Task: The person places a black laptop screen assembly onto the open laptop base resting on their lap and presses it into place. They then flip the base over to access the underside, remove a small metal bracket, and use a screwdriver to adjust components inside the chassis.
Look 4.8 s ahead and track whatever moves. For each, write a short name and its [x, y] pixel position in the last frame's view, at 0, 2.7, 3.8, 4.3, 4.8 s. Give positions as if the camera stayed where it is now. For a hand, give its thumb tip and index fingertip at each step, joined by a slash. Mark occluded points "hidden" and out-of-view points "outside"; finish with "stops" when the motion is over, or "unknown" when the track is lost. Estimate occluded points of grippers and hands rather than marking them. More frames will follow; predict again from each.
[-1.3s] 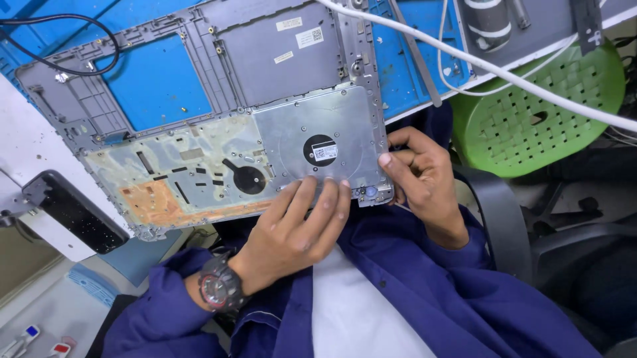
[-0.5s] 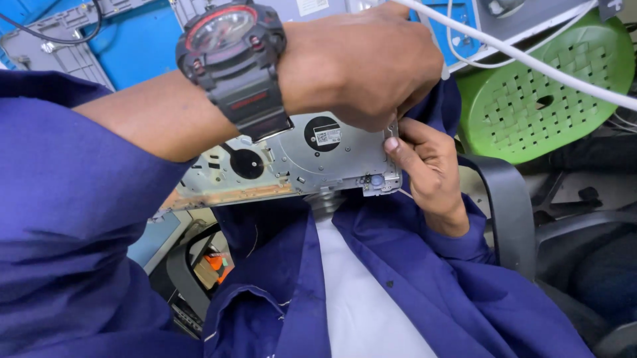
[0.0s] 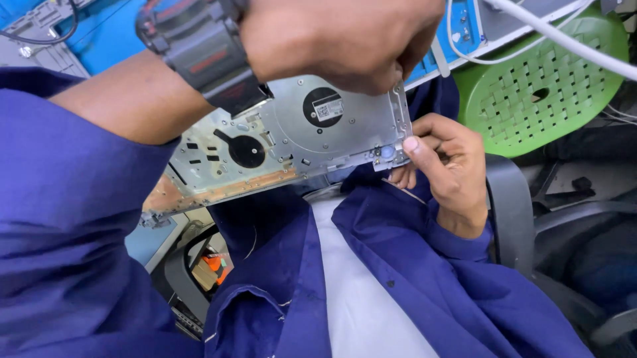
gray laptop chassis with metal keyboard plate: [244, 94] [240, 103] [236, 102] [231, 101] [236, 105]
right hand: [406, 141]/[398, 146] [413, 126]/[402, 110] [410, 109]/[403, 112] [409, 108]/[406, 108] [402, 64]/[412, 54]

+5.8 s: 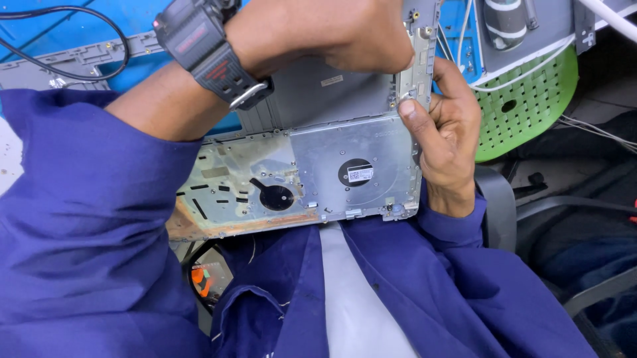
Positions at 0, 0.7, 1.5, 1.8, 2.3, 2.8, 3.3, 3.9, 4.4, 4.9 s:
gray laptop chassis with metal keyboard plate: [244, 135] [247, 139] [239, 100] [226, 95] [215, 104] [219, 100] [216, 99] stops
right hand: [405, 101]/[408, 65] [422, 89]/[426, 90] [405, 109]/[414, 74] [408, 100]/[393, 70] [398, 100]/[381, 67] [389, 97]/[368, 60] [378, 102]/[363, 74] [327, 108]/[331, 108] [316, 120]/[307, 114] [307, 114]/[304, 113]

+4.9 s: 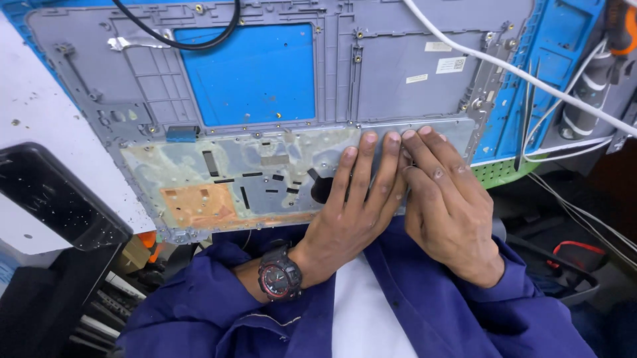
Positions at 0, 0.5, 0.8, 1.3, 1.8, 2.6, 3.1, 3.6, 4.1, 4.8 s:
left hand: [399, 188]/[407, 146] [392, 195]/[405, 158] [388, 219]/[348, 147] [367, 219]/[338, 145] [328, 207]/[320, 148] [351, 234]/[309, 155] [285, 191]/[312, 158] [334, 230]/[338, 217] [331, 250]/[331, 230] [328, 211]/[329, 206]
right hand: [415, 176]/[403, 168] [411, 181]/[400, 161] [399, 179]/[379, 147] [355, 196]/[353, 180] [338, 205]/[341, 194] [350, 204]/[342, 184] [403, 221]/[371, 195] [400, 235]/[386, 210] [387, 239]/[382, 232] outside

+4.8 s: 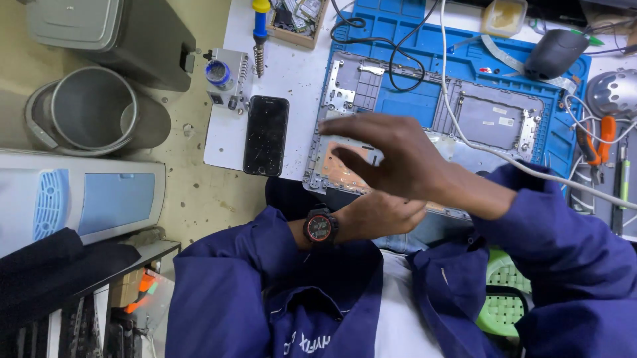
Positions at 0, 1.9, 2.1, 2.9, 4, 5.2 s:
blue and yellow soldering iron: [260, 25] hidden hidden outside [585, 223] [557, 228]
left hand: [414, 211]/[415, 209] [414, 200]/[420, 195] [415, 202]/[419, 197] [421, 201]/[429, 195] [472, 202]/[477, 187] [468, 204]/[477, 199]

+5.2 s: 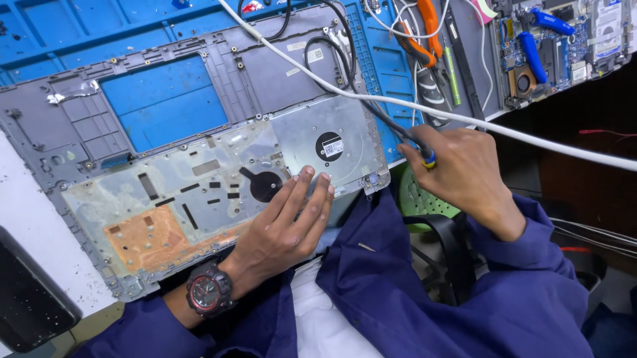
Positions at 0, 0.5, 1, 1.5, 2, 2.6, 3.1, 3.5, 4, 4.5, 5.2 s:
blue and yellow soldering iron: [427, 157] [485, 125] [501, 159] [423, 136] [518, 97] [457, 167] [481, 170] [467, 179] [433, 148] [448, 149] [448, 155]
right hand: [405, 147]/[416, 139] [444, 106]/[453, 98] [470, 142]/[475, 161] [406, 132]/[423, 128] [481, 87]/[483, 81] [429, 162]/[433, 148] [452, 158]/[461, 155] [484, 189]/[464, 179] [425, 152]/[422, 145] [432, 160]/[434, 149] [428, 163]/[429, 157]

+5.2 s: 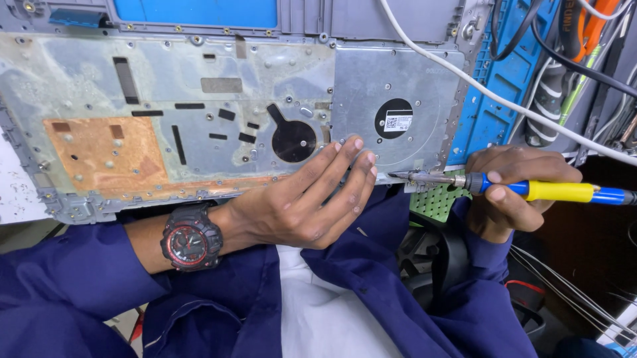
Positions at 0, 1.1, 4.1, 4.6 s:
right hand: [488, 188]/[491, 181] [491, 186]/[492, 182] [499, 178]/[492, 178] [502, 182]/[497, 178]

